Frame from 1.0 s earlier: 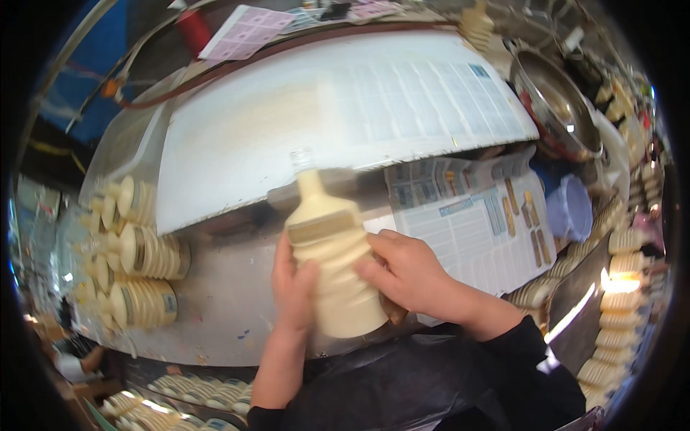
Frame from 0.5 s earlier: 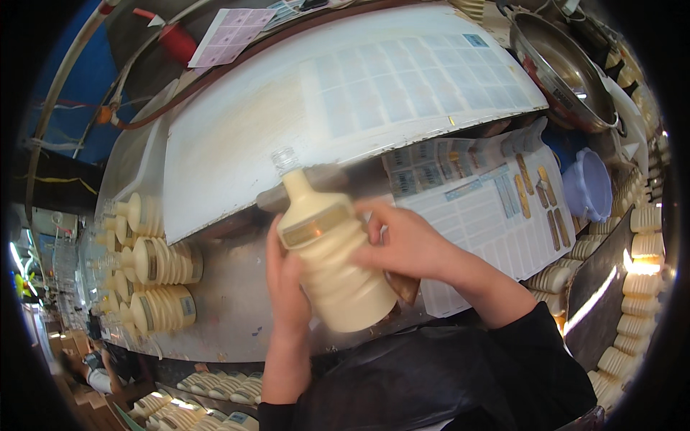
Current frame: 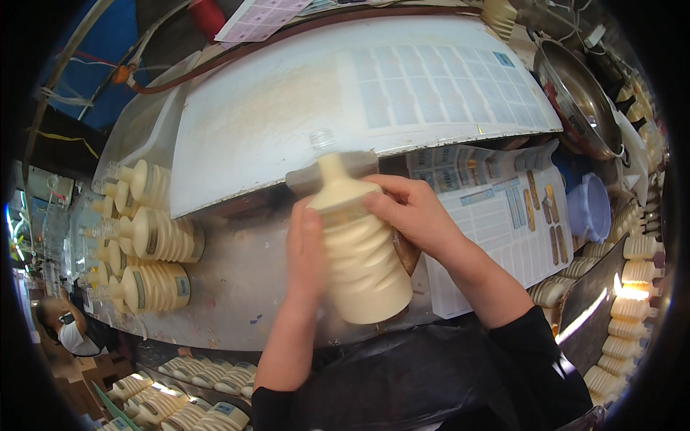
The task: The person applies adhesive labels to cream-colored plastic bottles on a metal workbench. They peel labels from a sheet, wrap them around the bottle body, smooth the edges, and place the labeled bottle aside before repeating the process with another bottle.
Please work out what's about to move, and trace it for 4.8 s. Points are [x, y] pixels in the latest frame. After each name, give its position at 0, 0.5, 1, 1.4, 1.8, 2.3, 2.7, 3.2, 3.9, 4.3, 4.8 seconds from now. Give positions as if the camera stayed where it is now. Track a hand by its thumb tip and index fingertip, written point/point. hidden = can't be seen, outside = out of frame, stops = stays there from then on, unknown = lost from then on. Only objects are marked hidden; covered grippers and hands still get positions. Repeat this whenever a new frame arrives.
cream ribbed bottle with gold label: [356, 241] [358, 242] [361, 240] [361, 236] [366, 230] [361, 238] [359, 238] [362, 239] [364, 233] [351, 238] [370, 260]
flat brown scraper: [408, 254] [407, 255] [353, 193] [323, 242] [343, 199] [361, 158] [380, 155] [342, 160] [378, 154] [349, 153] [427, 118]
left hand: [309, 209]/[325, 198] [310, 204]/[333, 204] [311, 202]/[333, 194] [302, 213]/[327, 199] [288, 220]/[322, 205] [326, 207]/[324, 200] [312, 214]/[317, 201] [370, 243]/[318, 205] [321, 204]/[331, 194] [303, 217]/[316, 200] [346, 250]/[308, 210]
right hand: [366, 198]/[359, 191] [367, 198]/[359, 189] [362, 201]/[356, 170] [351, 256]/[330, 241] [319, 260]/[302, 248] [375, 164]/[373, 132] [392, 160]/[392, 129] [355, 168]/[351, 137] [389, 162]/[386, 133] [365, 166]/[365, 135] [298, 193]/[291, 168]

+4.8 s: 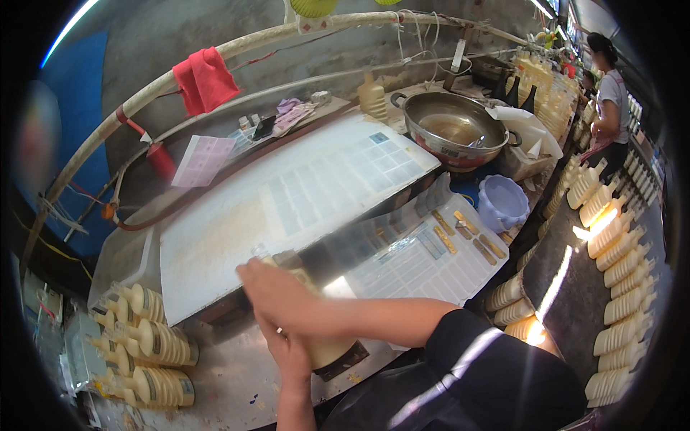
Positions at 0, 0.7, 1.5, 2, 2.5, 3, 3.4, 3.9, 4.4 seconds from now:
cream ribbed bottle with gold label: [318, 323] [300, 314] [303, 313] [302, 312] [301, 315] [301, 316] [302, 314] [303, 317] [304, 309]
flat brown scraper: [326, 214] [374, 175] [414, 224] [415, 222] [424, 292] [413, 262] [404, 238] [382, 362] [381, 362]
small blue rectangular label: [378, 138] [377, 137] [382, 183] [382, 186] [388, 188] stops
left hand: [296, 318]/[265, 301] [313, 331]/[262, 309] [307, 332]/[264, 316] [335, 354]/[285, 337] [332, 357]/[280, 338] [335, 359]/[279, 342] [340, 359]/[284, 343] [304, 369]/[287, 336] [312, 345]/[291, 335]
right hand: [255, 290]/[246, 275] [365, 149]/[372, 157] [390, 204]/[386, 185] [398, 195]/[389, 188] [407, 266]/[403, 255] [390, 228]/[384, 222] [394, 217]/[388, 215] [338, 337]/[334, 338] [345, 332]/[349, 335]

